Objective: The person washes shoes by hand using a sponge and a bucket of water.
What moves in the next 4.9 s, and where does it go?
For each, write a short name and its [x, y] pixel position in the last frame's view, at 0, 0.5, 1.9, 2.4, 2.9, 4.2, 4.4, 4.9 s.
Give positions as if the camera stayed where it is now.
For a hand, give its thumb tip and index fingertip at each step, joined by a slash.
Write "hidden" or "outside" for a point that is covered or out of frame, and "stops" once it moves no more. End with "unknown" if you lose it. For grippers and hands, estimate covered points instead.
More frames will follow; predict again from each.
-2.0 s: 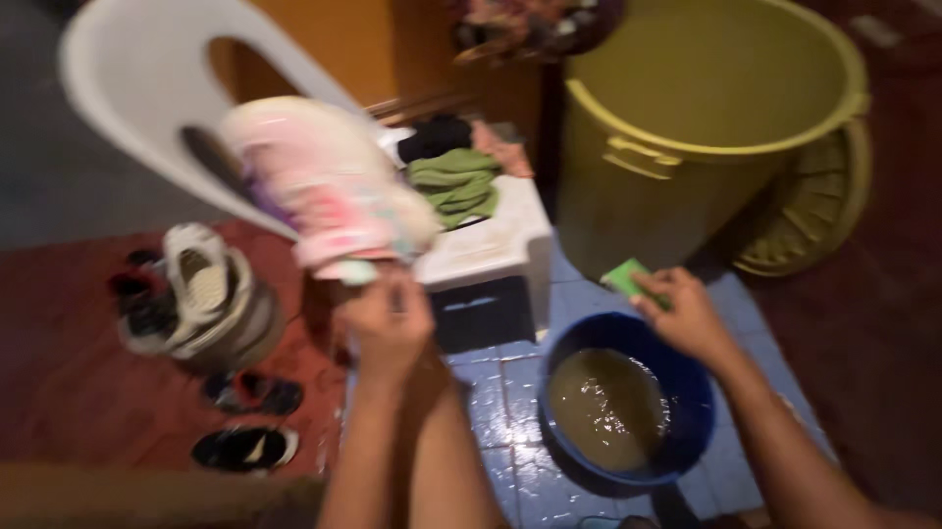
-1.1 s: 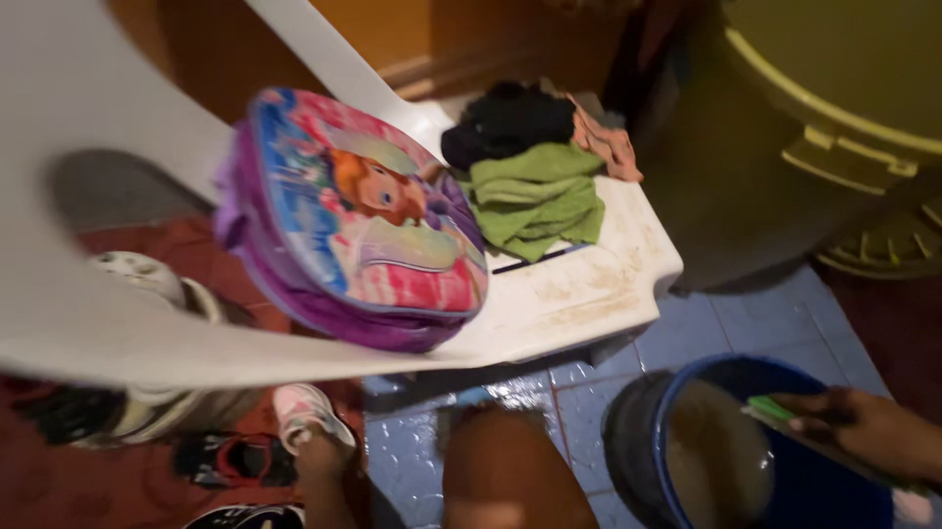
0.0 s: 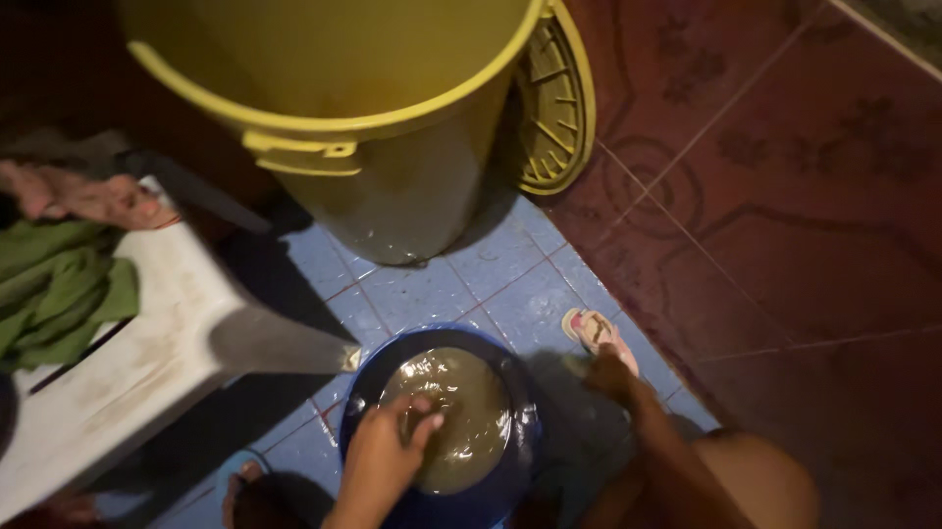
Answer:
pink and white child's sneaker: [601, 339] [663, 342] [368, 353] [361, 338] [344, 333] [376, 400] [387, 405] [380, 415]
green scrub brush: [578, 367] [611, 367] [533, 385] [517, 362] [504, 345] [487, 382] [491, 393] [498, 404]
left hand: [439, 420]/[422, 406] [482, 444]/[473, 423] [421, 409]/[423, 373] [396, 415]/[379, 375] [383, 391]/[375, 370] [390, 387]/[375, 381] [403, 395]/[379, 381] [412, 384]/[397, 381]
right hand: [581, 370]/[597, 362] [624, 374]/[631, 360] [558, 411]/[537, 379] [500, 403]/[509, 375] [495, 369]/[517, 333] [470, 344]/[464, 346] [468, 349]/[464, 355] [481, 360]/[479, 358]

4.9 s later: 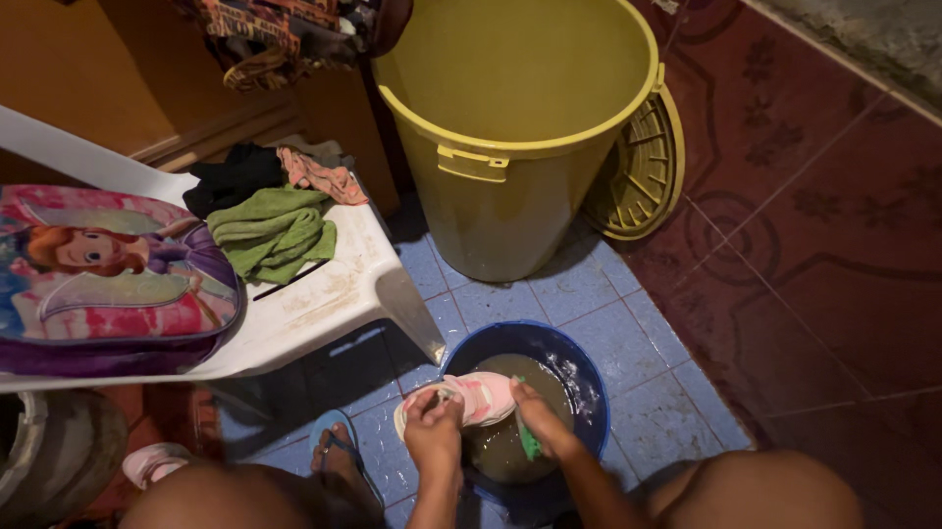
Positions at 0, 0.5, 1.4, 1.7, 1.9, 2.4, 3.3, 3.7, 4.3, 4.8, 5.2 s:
pink and white child's sneaker: [464, 401] [467, 372] [465, 313] [478, 322] [488, 319] [491, 334] [470, 310] [472, 309] [485, 308] [488, 311] [490, 319]
green scrub brush: [527, 429] [541, 356] [491, 300] [534, 289] [516, 302] [549, 309] [506, 406] [528, 400] [566, 389] [518, 331] [516, 326]
left hand: [456, 398]/[441, 394] [436, 369]/[456, 364] [475, 312]/[497, 307] [484, 319]/[506, 315] [481, 315]/[504, 313] [485, 325]/[507, 324] [449, 311]/[477, 313] [443, 313]/[474, 309] [447, 292]/[480, 286] [465, 289]/[500, 297] [466, 295]/[501, 309]
right hand: [515, 385]/[510, 384] [533, 374]/[536, 359] [501, 320]/[503, 279] [525, 306]/[538, 273] [520, 310]/[542, 292] [530, 330]/[539, 308] [526, 414]/[522, 389] [496, 433]/[500, 415] [552, 369]/[581, 363] [520, 344]/[539, 315] [508, 339]/[525, 305]

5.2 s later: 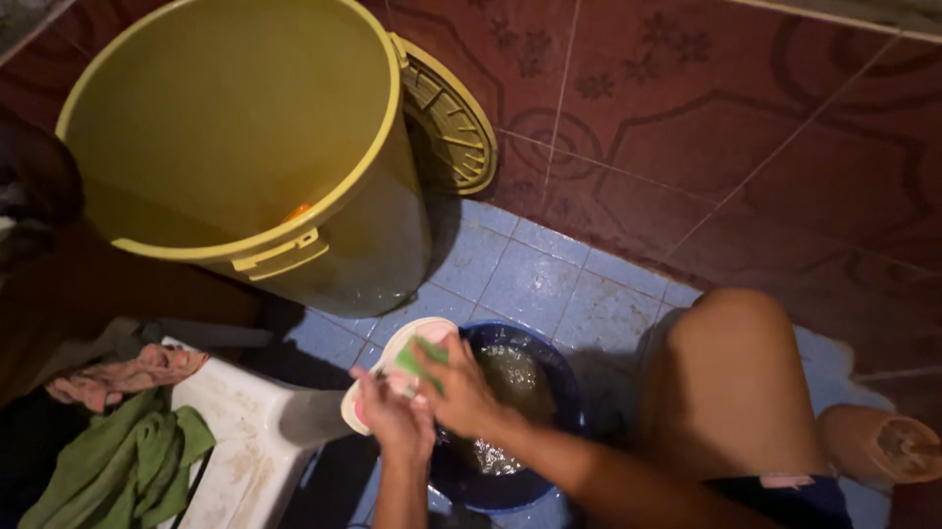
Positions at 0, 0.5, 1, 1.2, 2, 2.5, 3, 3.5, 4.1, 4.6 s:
pink and white child's sneaker: [395, 370] [411, 362] [423, 359] [431, 352] [420, 363] [396, 356] [402, 370] [386, 373] [382, 379] [366, 366]
green scrub brush: [422, 359] [442, 311] [450, 296] [446, 340] [457, 303] [406, 356] [438, 316] [433, 320] [500, 389] [483, 335]
left hand: [353, 369]/[399, 351] [356, 368]/[405, 343] [351, 374]/[414, 347] [353, 372]/[422, 338] [378, 377]/[411, 346] [379, 378]/[414, 349] [402, 380]/[436, 365] [377, 395]/[396, 362] [352, 427]/[398, 387] [370, 377]/[407, 388]
right hand: [424, 375]/[417, 333] [426, 344]/[432, 310] [442, 319]/[449, 286] [449, 348]/[453, 312] [447, 327]/[448, 307] [422, 372]/[409, 346] [433, 339]/[420, 316] [439, 346]/[426, 327] [505, 412]/[503, 386] [477, 356]/[479, 319]

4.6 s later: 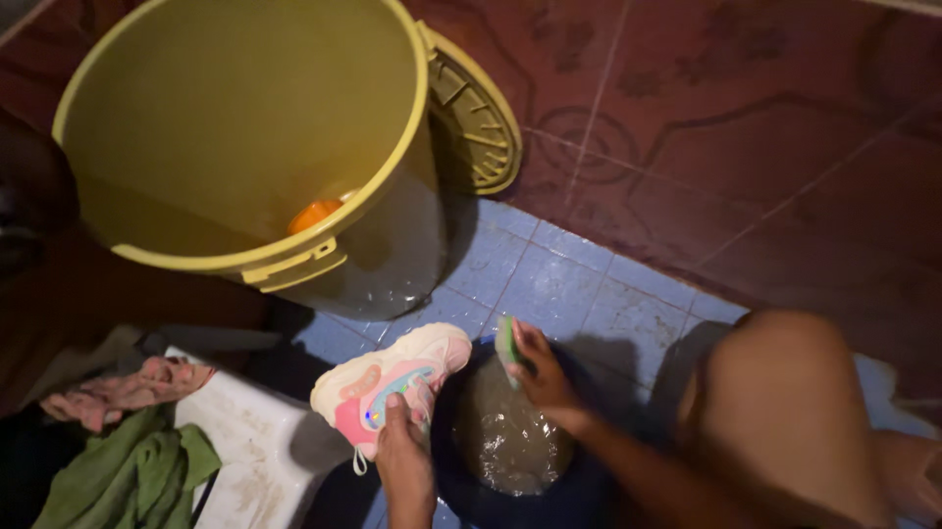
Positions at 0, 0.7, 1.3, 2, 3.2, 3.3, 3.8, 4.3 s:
pink and white child's sneaker: [389, 385] [396, 396] [409, 385] [421, 383] [419, 372] [432, 381] stops
green scrub brush: [509, 350] [398, 366] [448, 344] [479, 358] [433, 383] [468, 345] [442, 371] [458, 365]
left hand: [393, 397]/[431, 408] [440, 405]/[446, 413] [444, 398]/[447, 409] [468, 415]/[459, 416] [391, 392]/[428, 353] [373, 401]/[421, 354] [357, 401]/[421, 362] [343, 406]/[412, 366]
right hand: [503, 372]/[504, 333] [428, 400]/[396, 368] [444, 373]/[414, 345] [471, 394]/[447, 361] [458, 400]/[424, 378] [463, 379]/[435, 355] [456, 390]/[437, 358] [468, 393]/[450, 365]

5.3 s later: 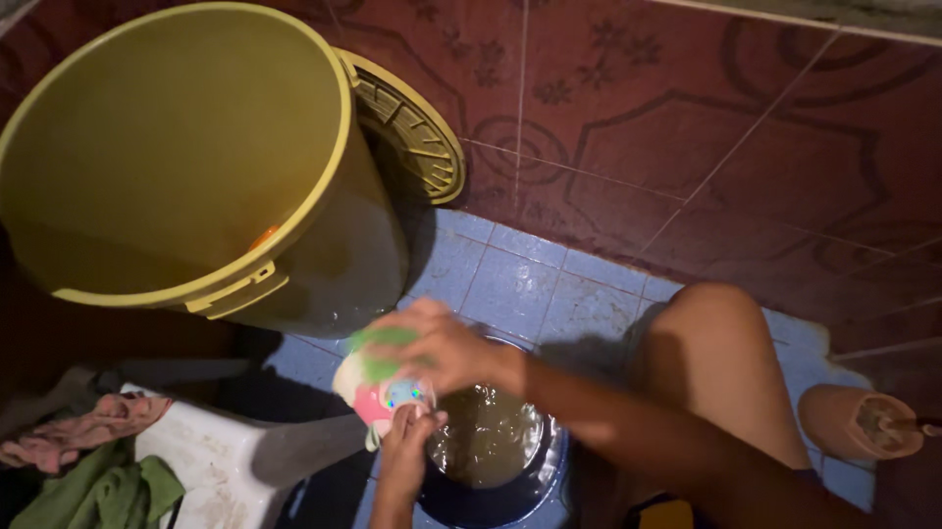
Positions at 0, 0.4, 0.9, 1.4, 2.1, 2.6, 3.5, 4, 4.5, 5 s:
pink and white child's sneaker: [386, 389] [394, 393] [387, 397] [383, 408] [382, 433] [381, 405] [410, 409] [385, 373] stops
green scrub brush: [383, 350] [415, 353] [365, 403] [472, 392] [458, 447] [457, 357] [416, 338] [398, 360] stops
left hand: [430, 411]/[431, 398] [451, 422]/[445, 422] [452, 428]/[438, 422] [352, 420]/[389, 428] [392, 429]/[388, 442] [312, 405]/[354, 404] [372, 388]/[399, 389] [381, 384]/[391, 368] [377, 384]/[390, 373] [373, 391]/[384, 374]
right hand: [403, 382]/[367, 358] [417, 388]/[390, 361] [398, 424]/[366, 404] [474, 405]/[464, 375] [459, 445]/[452, 416] [456, 380]/[456, 325] [416, 357]/[403, 307] [412, 386]/[396, 339] [412, 388]/[390, 349] [415, 373]/[397, 333]

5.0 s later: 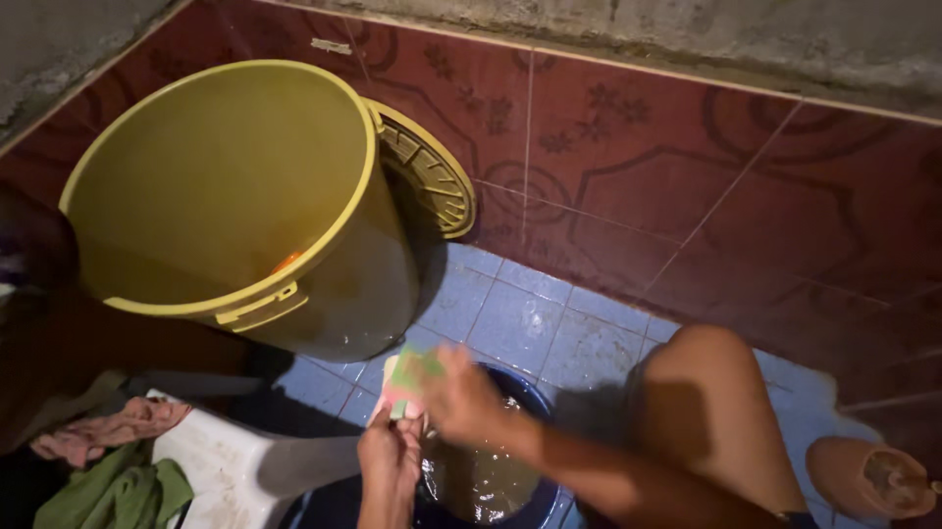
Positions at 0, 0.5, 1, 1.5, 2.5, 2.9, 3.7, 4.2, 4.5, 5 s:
pink and white child's sneaker: [402, 391] [392, 405] [386, 395] [393, 396] [347, 377] [409, 366] [432, 392] [431, 431] [427, 455] [415, 443]
green scrub brush: [417, 369] [442, 342] [439, 390] [444, 343] [438, 365] [470, 364] [472, 380] [463, 414] [473, 431] hidden
left hand: [390, 404]/[401, 389] [420, 404]/[424, 407] [440, 406]/[435, 394] [450, 410]/[445, 413] [406, 409]/[405, 413] [414, 430]/[419, 410] [401, 419]/[418, 402] [450, 459]/[440, 462] [411, 475]/[427, 470] [366, 462]/[406, 452]
right hand: [431, 387]/[417, 349] [442, 389]/[429, 352] [451, 396]/[433, 361] [450, 370]/[438, 348] [439, 395]/[430, 362] [478, 326]/[440, 348] [448, 393]/[435, 367] [443, 428]/[426, 409] [461, 408]/[449, 427] [485, 490]/[479, 457]

